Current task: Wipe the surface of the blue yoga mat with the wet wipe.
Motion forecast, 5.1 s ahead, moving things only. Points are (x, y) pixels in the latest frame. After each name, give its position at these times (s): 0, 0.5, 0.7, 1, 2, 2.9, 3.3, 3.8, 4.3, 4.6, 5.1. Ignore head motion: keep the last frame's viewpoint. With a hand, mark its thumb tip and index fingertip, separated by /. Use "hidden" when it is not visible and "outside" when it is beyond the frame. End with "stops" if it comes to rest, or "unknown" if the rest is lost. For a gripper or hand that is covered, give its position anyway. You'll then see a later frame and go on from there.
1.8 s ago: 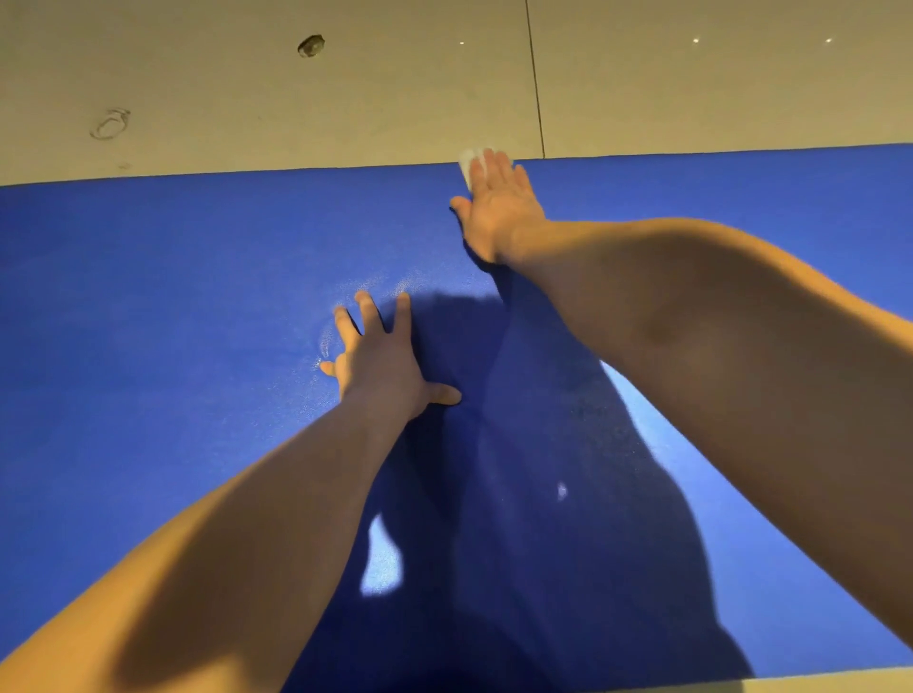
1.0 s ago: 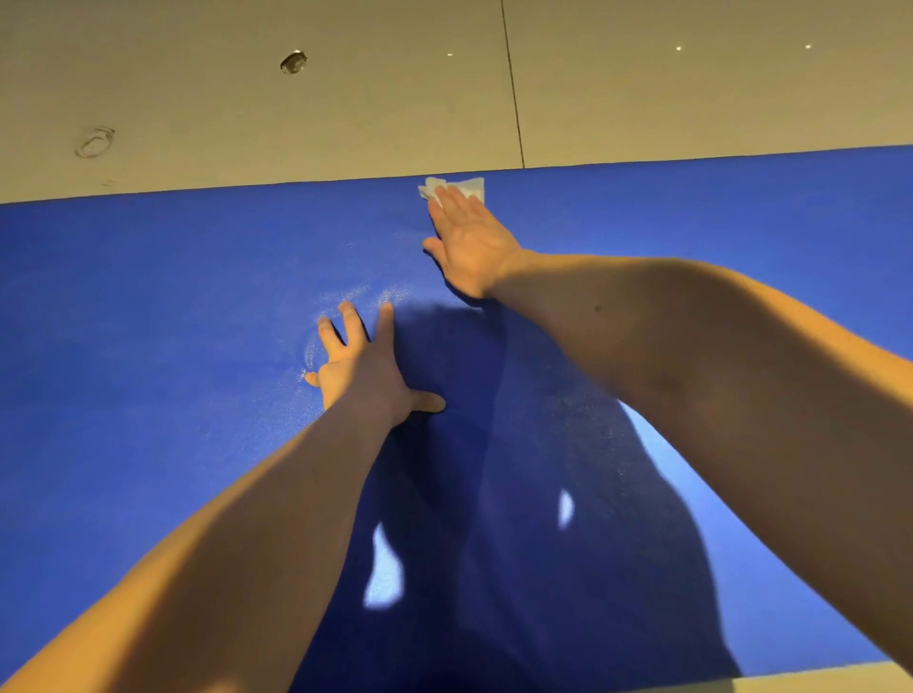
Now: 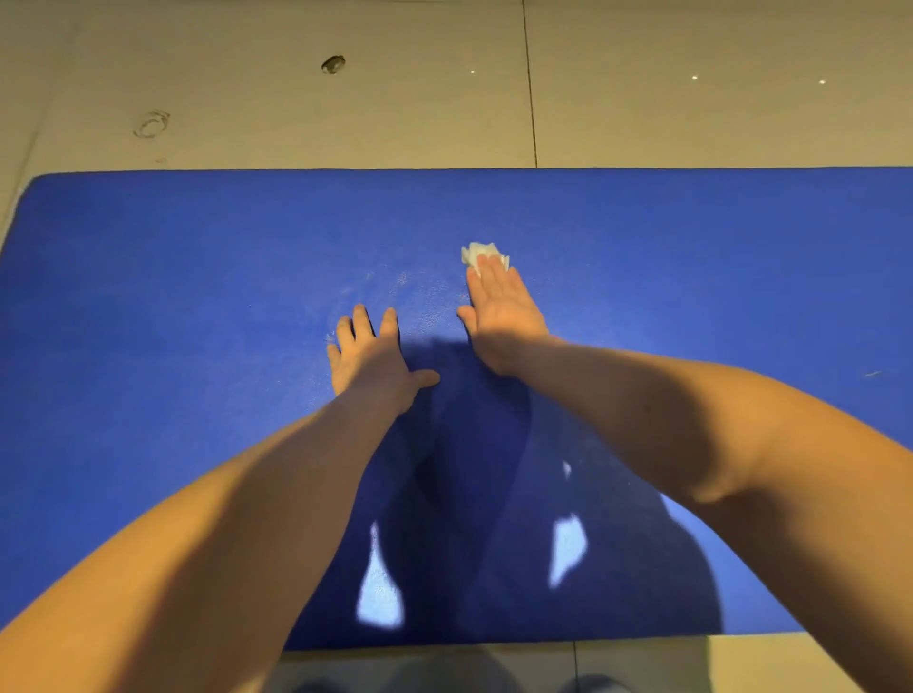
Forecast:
white wet wipe: (485, 256) (450, 393) (445, 441) (470, 508) (474, 680) (447, 655) (513, 577) (375, 623) (494, 595) (359, 593) (473, 631)
left hand: (437, 373)/(387, 308) (402, 448)/(375, 422) (398, 478)/(382, 461) (453, 518)/(436, 491) outside outside (344, 613)/(315, 574) (337, 613)/(293, 553) (335, 621)/(289, 535) stops
right hand: (467, 307)/(476, 267) (468, 454)/(435, 400) (481, 463)/(445, 436) (483, 524)/(468, 486) (471, 668)/(469, 653) (459, 656)/(462, 630) (532, 589)/(528, 586) (371, 631)/(387, 638) (500, 592)/(507, 607) (386, 633)/(364, 639) (499, 652)/(477, 637)

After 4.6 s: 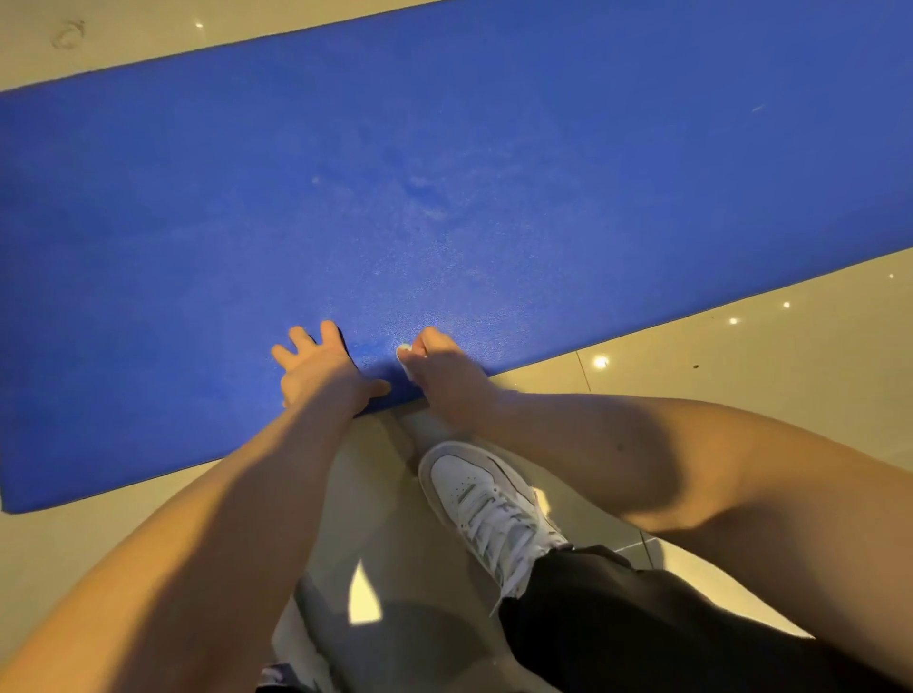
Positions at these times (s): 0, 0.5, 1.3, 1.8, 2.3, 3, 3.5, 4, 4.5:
white wet wipe: (405, 353) (501, 360) (587, 335) (440, 337) (511, 275) (506, 259) (380, 324) (453, 252) (414, 288)
left hand: (389, 391)/(332, 345) (391, 388)/(330, 339) (369, 390)/(365, 331) (379, 379)/(366, 320) (385, 376)/(367, 314) (375, 368)/(322, 320) (377, 371)/(329, 337) (378, 372)/(325, 331) (377, 372)/(326, 330)
right hand: (435, 379)/(419, 382) (524, 368)/(505, 362) (598, 348)/(585, 331) (448, 349)/(464, 355) (528, 297)/(517, 292) (520, 279)/(513, 271) (420, 352)/(407, 349) (474, 282)/(465, 270) (431, 304)/(420, 297)

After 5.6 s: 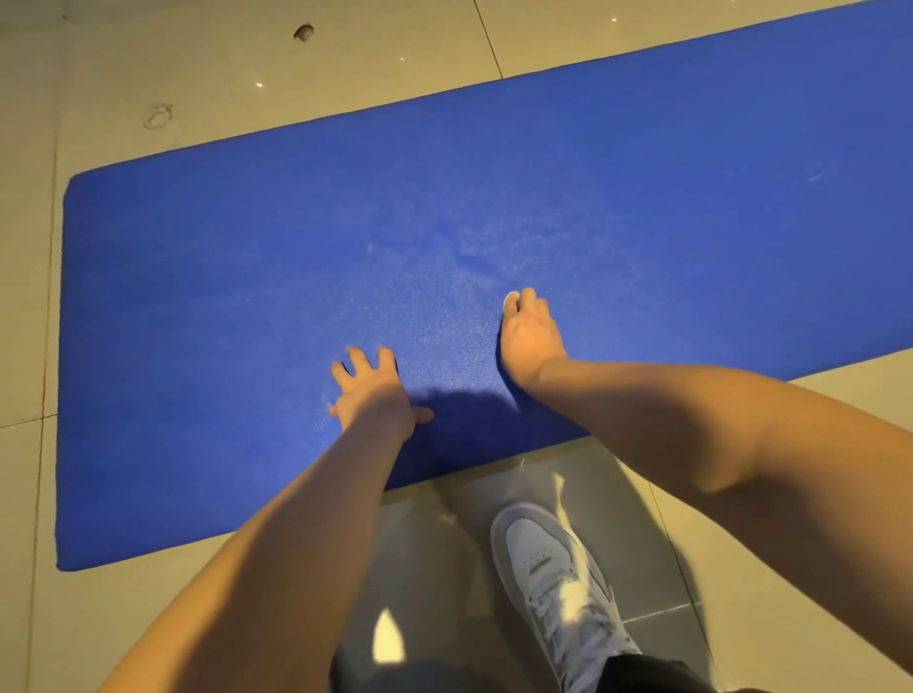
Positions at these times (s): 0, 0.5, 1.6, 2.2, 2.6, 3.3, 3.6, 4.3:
white wet wipe: (511, 300) (482, 294) (415, 293) (433, 250) (437, 240) (411, 231) (449, 197) (437, 179)
left hand: (431, 417)/(384, 357) (431, 414)/(383, 356) (406, 382)/(360, 328) (408, 380)/(360, 325) (380, 353)/(342, 331) (376, 350)/(325, 304) (375, 349)/(326, 306) (363, 312)/(319, 297)
right hand: (526, 328)/(517, 305) (500, 310)/(492, 298) (440, 327)/(423, 316) (443, 266)/(440, 259) (455, 252)/(447, 241) (427, 239)/(421, 240) (458, 227)/(456, 205) (455, 201)/(450, 178)

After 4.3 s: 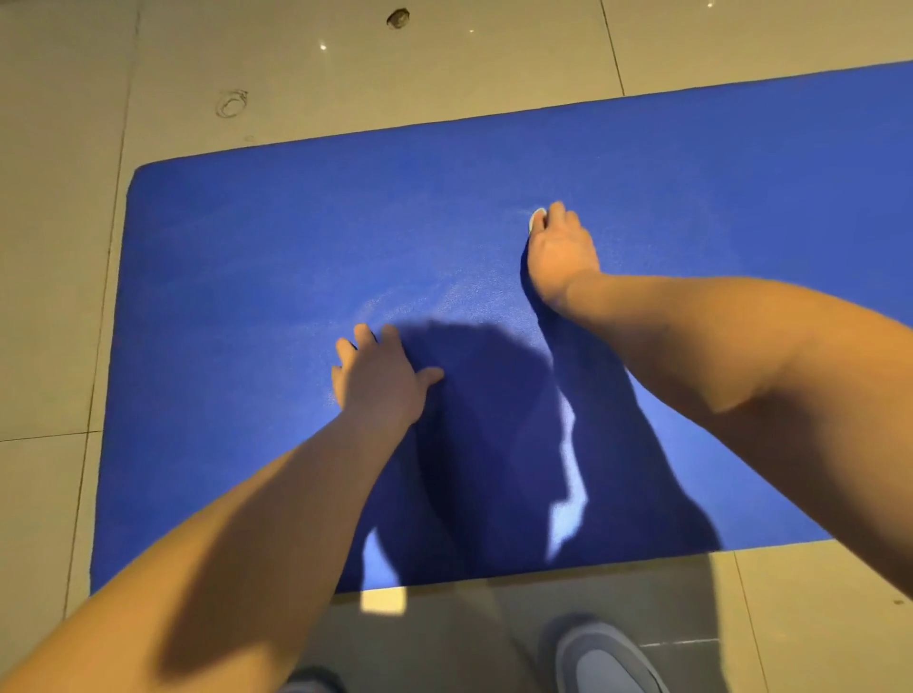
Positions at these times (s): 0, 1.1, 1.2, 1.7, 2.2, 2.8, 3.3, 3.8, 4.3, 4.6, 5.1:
white wet wipe: (536, 219) (431, 236) (431, 238) (471, 191) (500, 166) (485, 150) (433, 160) (385, 155) (429, 120) (372, 149) (394, 143)
left hand: (436, 368)/(388, 342) (408, 337)/(363, 279) (408, 340)/(364, 288) (411, 342)/(348, 261) (411, 339)/(349, 260) stops
right hand: (555, 248)/(551, 218) (460, 262)/(442, 240) (458, 258)/(442, 245) (489, 227)/(483, 223) (512, 175)/(505, 169) (487, 155)/(488, 165) (448, 162)/(444, 157) (416, 188)/(399, 179) (428, 134)/(433, 122) (403, 172)/(387, 161) (405, 162)/(402, 146)

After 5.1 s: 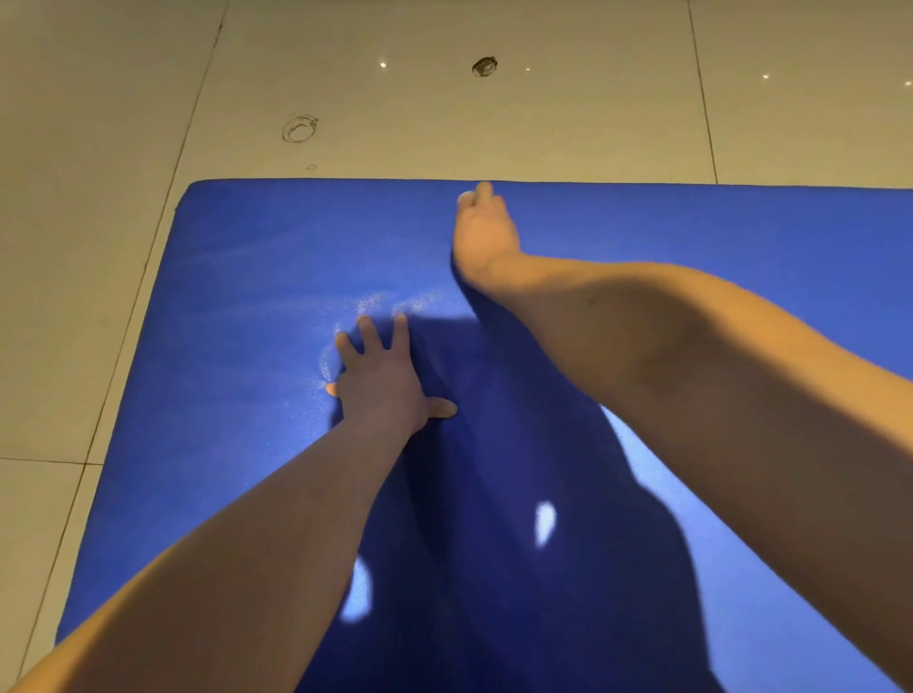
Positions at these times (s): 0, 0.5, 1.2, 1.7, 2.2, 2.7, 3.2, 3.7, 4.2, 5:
white wet wipe: (465, 199) (526, 208) (509, 250) (400, 336) (448, 326) (497, 344) (404, 429) (421, 420) (512, 405) (512, 445)
left hand: (454, 410)/(398, 313) (454, 411)/(399, 316) (433, 420)/(394, 333) (399, 512)/(345, 412) (401, 512)/(346, 409) (395, 544)/(340, 453) (399, 550)/(341, 455) (397, 552)/(339, 456) (380, 571)/(331, 481) (354, 620)/(316, 522)
right hand: (474, 220)/(473, 202) (540, 242)/(537, 211) (537, 282)/(522, 267) (433, 371)/(412, 351) (465, 370)/(454, 351) (519, 390)/(507, 354) (443, 463)/(417, 451) (433, 463)/(428, 438) (517, 440)/(519, 416) (537, 500)/(519, 449)

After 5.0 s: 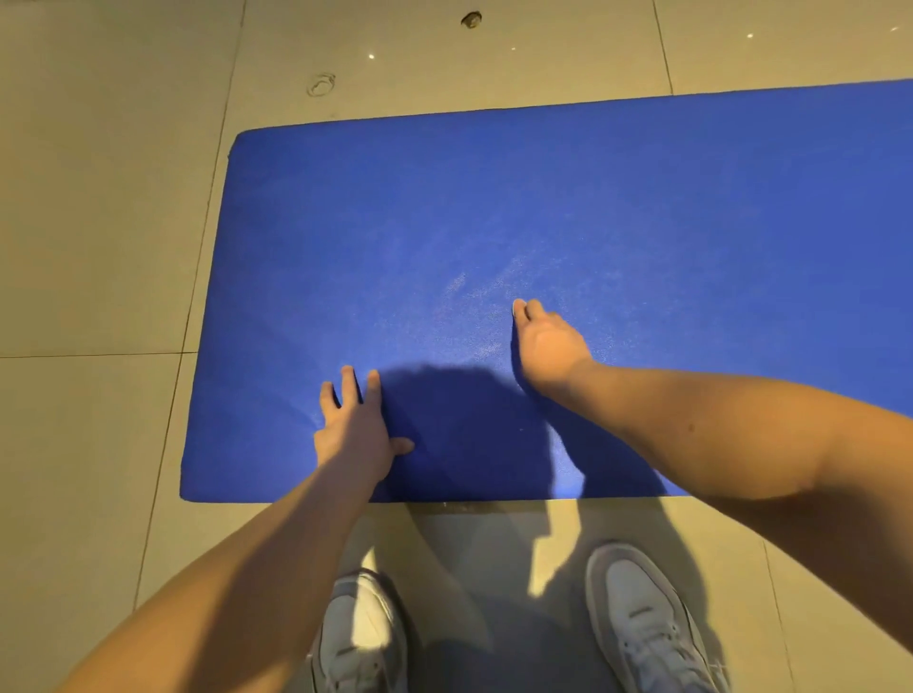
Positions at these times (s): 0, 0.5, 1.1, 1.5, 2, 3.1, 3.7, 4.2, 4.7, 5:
white wet wipe: (518, 304) (443, 375) (480, 378) (482, 398) (429, 447) (471, 461) (409, 484) (479, 452) (445, 472) (432, 483)
left hand: (406, 437)/(370, 369) (412, 440)/(372, 368) (410, 441)/(371, 377) (414, 467)/(367, 397) (406, 465)/(362, 409) (368, 480)/(339, 437) (358, 475)/(328, 419) (351, 483)/(325, 437) (433, 479)/(424, 468) (411, 486)/(398, 498)
right hand: (540, 344)/(524, 310) (467, 396)/(446, 372) (501, 415)/(483, 392) (513, 436)/(492, 405) (456, 476)/(440, 462) (502, 488)/(487, 477) (438, 498)/(418, 498) (503, 468)/(490, 468) (472, 458)/(454, 468) (466, 471)/(460, 462)

